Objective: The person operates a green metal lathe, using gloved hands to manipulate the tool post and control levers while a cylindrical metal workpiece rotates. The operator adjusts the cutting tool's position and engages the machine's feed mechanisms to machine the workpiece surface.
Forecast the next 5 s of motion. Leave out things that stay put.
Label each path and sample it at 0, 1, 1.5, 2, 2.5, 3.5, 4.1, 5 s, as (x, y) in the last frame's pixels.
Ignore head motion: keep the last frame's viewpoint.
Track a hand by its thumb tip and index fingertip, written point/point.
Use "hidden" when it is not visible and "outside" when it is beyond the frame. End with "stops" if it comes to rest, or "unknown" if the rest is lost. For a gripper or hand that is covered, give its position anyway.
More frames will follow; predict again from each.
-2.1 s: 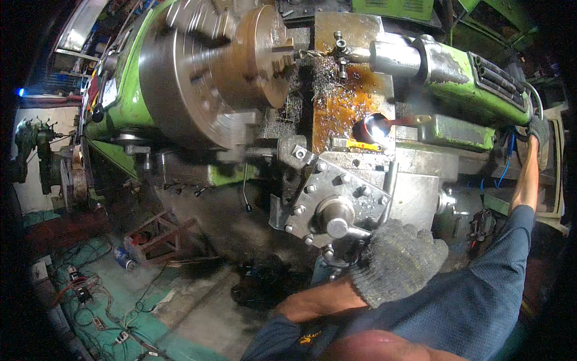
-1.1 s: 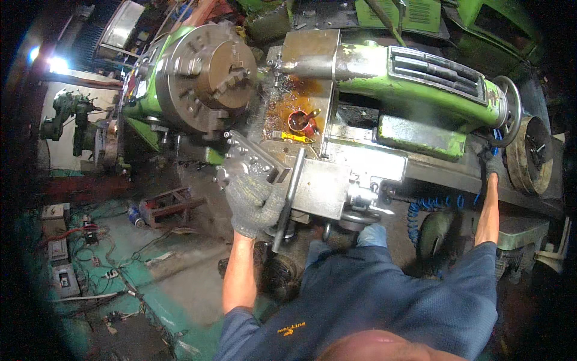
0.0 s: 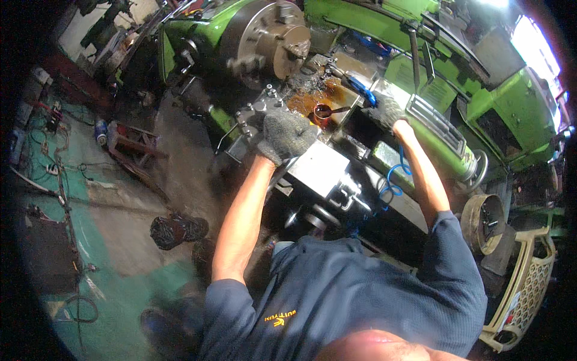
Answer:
blue air blow gun: (360, 88) (352, 82) (352, 82) (339, 74) (339, 73) (337, 72) (346, 83) (447, 213)
left hand: (319, 131)/(308, 134) (317, 133)/(306, 134) (312, 134)/(303, 134) (313, 135)/(304, 134) (308, 136)/(296, 134) (310, 137)/(299, 136) (309, 135)/(300, 130) (303, 128)/(295, 131)
right hand: (366, 111)/(373, 97) (353, 101)/(361, 93) (357, 101)/(362, 91) (336, 92)/(345, 86) (337, 90)/(344, 86) (335, 89)/(344, 89) (347, 104)/(351, 78) (431, 208)/(439, 203)

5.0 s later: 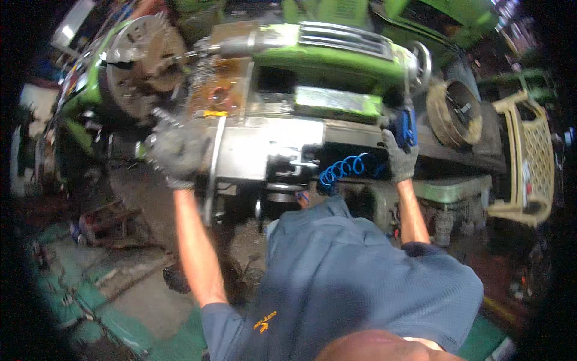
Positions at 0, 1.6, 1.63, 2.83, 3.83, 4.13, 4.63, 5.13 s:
blue air blow gun: (407, 125) hidden hidden hidden (413, 110) stops
red-handled oil brush: hidden (219, 92) (216, 93) (201, 47) (232, 91) stops
thin control lever with black knob: (165, 169) (165, 169) (165, 169) (165, 169) (175, 169) (156, 156) (149, 158) (149, 158)
left hand: (197, 132)/(193, 139) (220, 136)/(213, 141) (220, 137)/(213, 140) (224, 149)/(221, 150) (178, 176)/(178, 179) (157, 161)/(156, 163) (144, 170)/(135, 163) (177, 158)/(171, 140)
right hand: (384, 129)/(392, 119) (224, 88)/(226, 85) (222, 91)/(224, 86) (221, 35)/(228, 35) (249, 82)/(254, 81) (301, 100)/(306, 99) (404, 123)/(409, 117) unknown

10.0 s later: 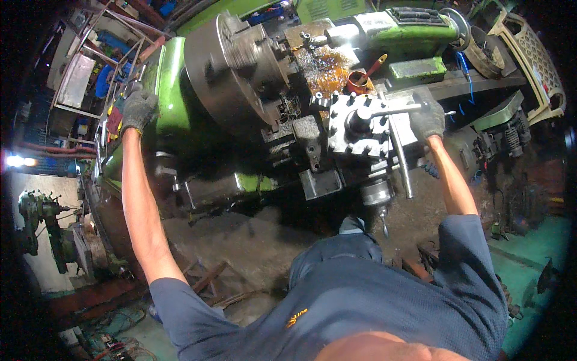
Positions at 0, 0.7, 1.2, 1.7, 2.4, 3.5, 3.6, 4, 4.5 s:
left hand: (152, 99)/(149, 100) (158, 94)/(157, 89) (163, 87)/(160, 85) (163, 89)/(150, 87) (162, 86)/(151, 85) (161, 89)/(157, 90) stops

